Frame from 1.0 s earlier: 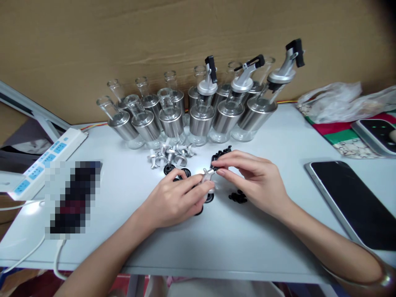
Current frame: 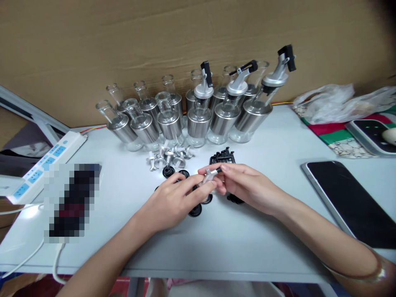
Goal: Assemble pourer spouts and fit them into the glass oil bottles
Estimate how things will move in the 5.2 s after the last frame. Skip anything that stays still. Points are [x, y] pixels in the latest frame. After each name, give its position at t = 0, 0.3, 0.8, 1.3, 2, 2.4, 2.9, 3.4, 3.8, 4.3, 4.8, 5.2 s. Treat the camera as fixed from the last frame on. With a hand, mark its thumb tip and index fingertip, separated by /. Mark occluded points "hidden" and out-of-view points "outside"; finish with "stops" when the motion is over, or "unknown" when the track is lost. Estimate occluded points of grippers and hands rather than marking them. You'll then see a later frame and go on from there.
silver pourer spout: [210, 177] [212, 178] [213, 180] [214, 183] [215, 175] [218, 166] [219, 162] [211, 171] [211, 172] [212, 179] [211, 181] [209, 184]
small black spout cap: [219, 170] [220, 172] [221, 173] [223, 172] [227, 164] [229, 159] [234, 156] [227, 164] [226, 165] [224, 172] [224, 175] [223, 177]
black ribbed stopper: [184, 174] [184, 174] [184, 174] [184, 175] [185, 176] [184, 176] [194, 173] [202, 183] [203, 183] [202, 193] stops
left hand: [202, 194]/[213, 185] [199, 192]/[215, 185] [199, 193]/[215, 187] [197, 190]/[202, 172] [181, 176]/[184, 173] [180, 177]/[180, 179] [181, 175]/[183, 180] [190, 185]/[193, 188] [192, 189]/[195, 177] [195, 198]/[212, 174] [194, 198]/[208, 181] [194, 198]/[207, 184]
right hand: [217, 166]/[200, 175] [220, 168]/[206, 174] [221, 170]/[207, 176] [222, 165]/[209, 174] [224, 158]/[213, 167] [228, 154]/[216, 161] [230, 151]/[219, 156] [225, 159]/[213, 163] [224, 161]/[212, 164] [226, 167]/[211, 171] [224, 169]/[210, 173] [223, 172]/[209, 176]

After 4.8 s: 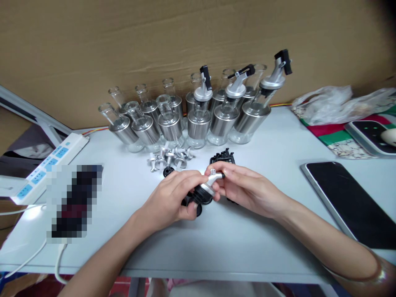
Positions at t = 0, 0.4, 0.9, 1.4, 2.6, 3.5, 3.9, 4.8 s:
silver pourer spout: [210, 181] [209, 184] [207, 181] [201, 173] [198, 179] [197, 186] [198, 189] [204, 176]
black ribbed stopper: [202, 195] [201, 195] [199, 193] [201, 182] [200, 191] [198, 198] [199, 201] [206, 190]
left hand: [195, 198]/[207, 181] [195, 198]/[207, 184] [196, 195]/[210, 177] [199, 190]/[203, 171] [197, 197]/[194, 192] [193, 203]/[189, 201] [194, 205]/[187, 206] [199, 193]/[200, 182]
right hand: [223, 170]/[209, 173] [222, 172]/[208, 177] [216, 171]/[204, 175] [206, 191]/[203, 175] [209, 198]/[200, 183] [210, 203]/[200, 192] [211, 206]/[203, 198] [212, 192]/[211, 182]

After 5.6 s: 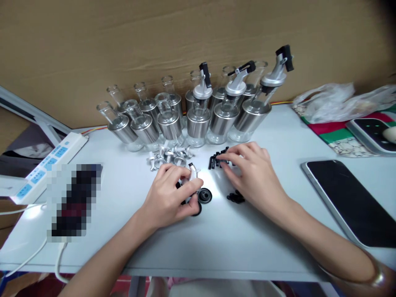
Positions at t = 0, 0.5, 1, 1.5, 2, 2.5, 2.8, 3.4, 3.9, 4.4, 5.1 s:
silver pourer spout: [193, 175] [197, 178] [196, 178] [198, 181] [197, 180] [198, 180] [200, 179] [196, 186] [198, 190] [200, 195] [208, 190]
small black spout cap: [191, 165] [195, 168] [193, 168] [198, 171] [196, 171] [197, 170] [198, 170] hidden hidden hidden hidden
black spout lever: hidden hidden [230, 157] [210, 169] [205, 168] [205, 169] [204, 172] [204, 176] [206, 181] [209, 189] [215, 177]
left hand: [191, 187]/[200, 185] [194, 187]/[202, 187] [199, 189]/[201, 189] [200, 189]/[203, 191] [197, 187]/[202, 188] [198, 189]/[203, 187] [198, 189]/[206, 182] [198, 189]/[202, 168] [206, 196]/[207, 173] [209, 201]/[215, 180] [207, 201]/[205, 175]
right hand: [222, 163]/[217, 159] [232, 156]/[229, 159] [233, 157]/[230, 161] [215, 176]/[217, 175] [215, 176]/[219, 181] [212, 179]/[217, 184] [211, 183]/[217, 189] [209, 188]/[215, 193] [205, 189]/[199, 183] [205, 197]/[213, 201] [215, 183]/[208, 187]

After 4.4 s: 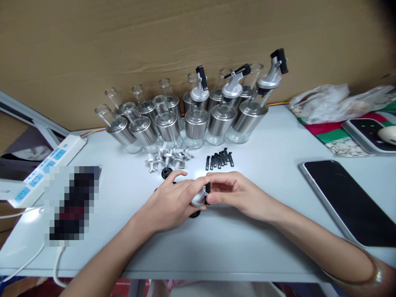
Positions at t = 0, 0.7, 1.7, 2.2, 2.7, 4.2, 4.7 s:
silver pourer spout: [199, 196] [206, 192] [238, 177] [243, 178] [249, 177] [265, 161] [232, 151]
black ribbed stopper: hidden hidden hidden hidden [245, 188] [256, 174] [228, 159]
black spout lever: [207, 191] [213, 178] [239, 163] [243, 167] [250, 165] hidden [236, 144]
glass oil bottle with steel sleeve: [168, 127] [168, 127] [168, 127] [168, 127] [168, 127] [219, 235] [214, 237]
left hand: [207, 202]/[213, 181] [206, 202]/[203, 176] [188, 185]/[187, 183] [179, 171]/[183, 161] [177, 170]/[182, 161] [228, 182]/[215, 177] [225, 181]/[207, 159]
right hand: [203, 199]/[211, 202] [212, 184]/[206, 189] [235, 146]/[242, 182] [232, 156]/[251, 180] [237, 152]/[256, 180] [272, 150]/[258, 134] [233, 155]/[232, 144]

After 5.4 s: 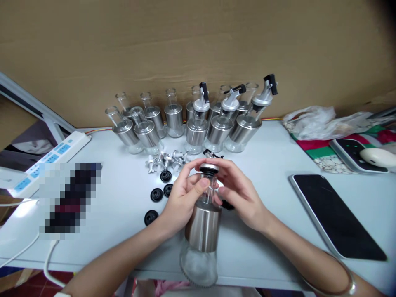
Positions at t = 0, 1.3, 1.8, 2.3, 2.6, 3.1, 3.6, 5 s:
silver pourer spout: [209, 167] [206, 170] [147, 40] [167, 98] [166, 102] stops
black ribbed stopper: [209, 173] [207, 182] [148, 66] hidden hidden hidden hidden hidden
black spout lever: hidden [204, 158] outside [165, 85] [164, 90] stops
glass oil bottle with steel sleeve: [203, 229] [200, 230] [149, 114] [174, 130] [173, 132] stops
left hand: [214, 179]/[206, 162] [209, 174]/[202, 173] [162, 60]/[140, 55] [172, 108]/[167, 104] [171, 111]/[166, 109] [161, 124]/[153, 110] [168, 221]/[163, 196] [193, 175]/[191, 183]
right hand: [214, 183]/[204, 163] [212, 184]/[209, 173] [245, 160]/[239, 156] [243, 164]/[235, 160] [242, 163]/[236, 159] [212, 177]/[209, 174] [198, 206]/[193, 196] [210, 185]/[204, 176]

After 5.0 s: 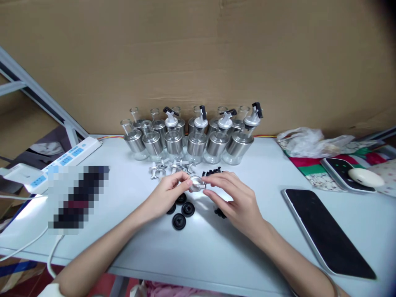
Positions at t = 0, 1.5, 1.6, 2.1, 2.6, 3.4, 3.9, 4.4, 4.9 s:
silver pourer spout: [197, 184] [202, 197] [199, 192] [199, 194] [201, 195] [204, 198] stops
small black spout cap: hidden hidden hidden [224, 207] [215, 196] [210, 187] [211, 189] stops
left hand: [192, 181]/[190, 189] [199, 205]/[200, 197] [196, 202]/[198, 195] [195, 200]/[197, 195] [197, 202]/[199, 197] [199, 206]/[202, 202] stops
right hand: [206, 190]/[201, 182] [207, 186]/[204, 191] [209, 190]/[208, 193] [224, 205]/[222, 209] [216, 193]/[215, 198] [208, 182]/[213, 188] [208, 182]/[214, 190] [210, 186]/[197, 189] [213, 187]/[203, 191]

